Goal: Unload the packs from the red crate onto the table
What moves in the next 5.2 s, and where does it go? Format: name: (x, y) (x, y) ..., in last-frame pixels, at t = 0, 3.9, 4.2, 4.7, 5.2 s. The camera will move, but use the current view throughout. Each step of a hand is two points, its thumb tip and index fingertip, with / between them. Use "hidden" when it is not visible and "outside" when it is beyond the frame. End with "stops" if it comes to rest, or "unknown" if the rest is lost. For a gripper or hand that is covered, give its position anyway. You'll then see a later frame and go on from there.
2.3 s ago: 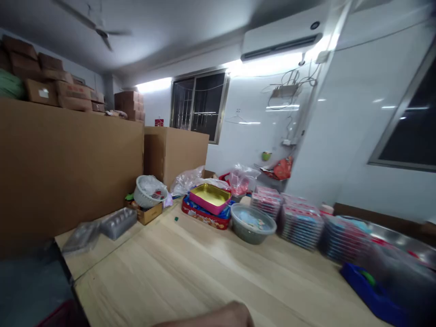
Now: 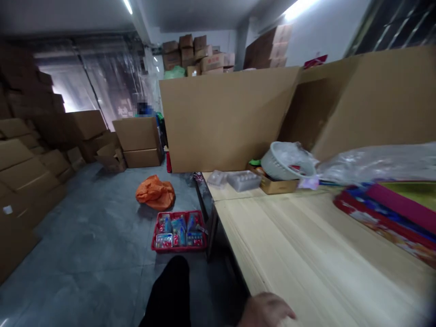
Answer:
red plastic crate: (180, 232) (243, 224) (298, 260) (322, 252) (340, 245)
stack of clear stationery packs: (193, 222) (342, 256) (416, 275) (405, 235) outside
stack of clear stationery packs: (195, 239) (314, 317) outside outside outside
stack of clear stationery packs: (179, 237) (228, 233) (281, 265) (306, 249) (313, 250)
stack of clear stationery packs: (178, 223) (233, 204) (281, 216) (294, 206) (302, 207)

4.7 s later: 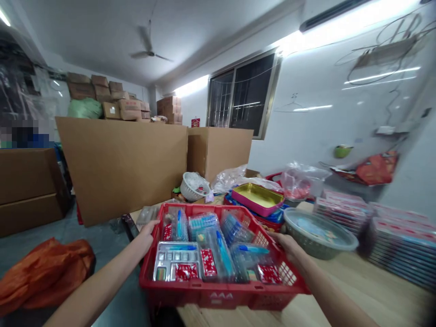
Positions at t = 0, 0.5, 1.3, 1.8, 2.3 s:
left hand: (164, 222)/(166, 223) (158, 224)/(151, 220) (186, 271)/(189, 247) (187, 253)/(187, 239) (197, 257)/(195, 231)

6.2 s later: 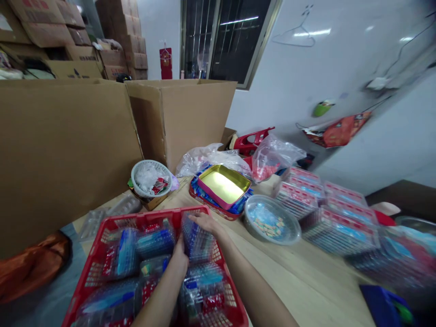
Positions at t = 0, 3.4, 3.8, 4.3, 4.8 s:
stack of clear stationery packs: (198, 236) (263, 258) stops
stack of clear stationery packs: (203, 291) (198, 290) (199, 289) (201, 286) (203, 279)
right hand: (189, 216)/(189, 215) (199, 298)/(211, 286) (200, 300)/(211, 285) (201, 301)/(213, 285) (199, 296)/(213, 273)

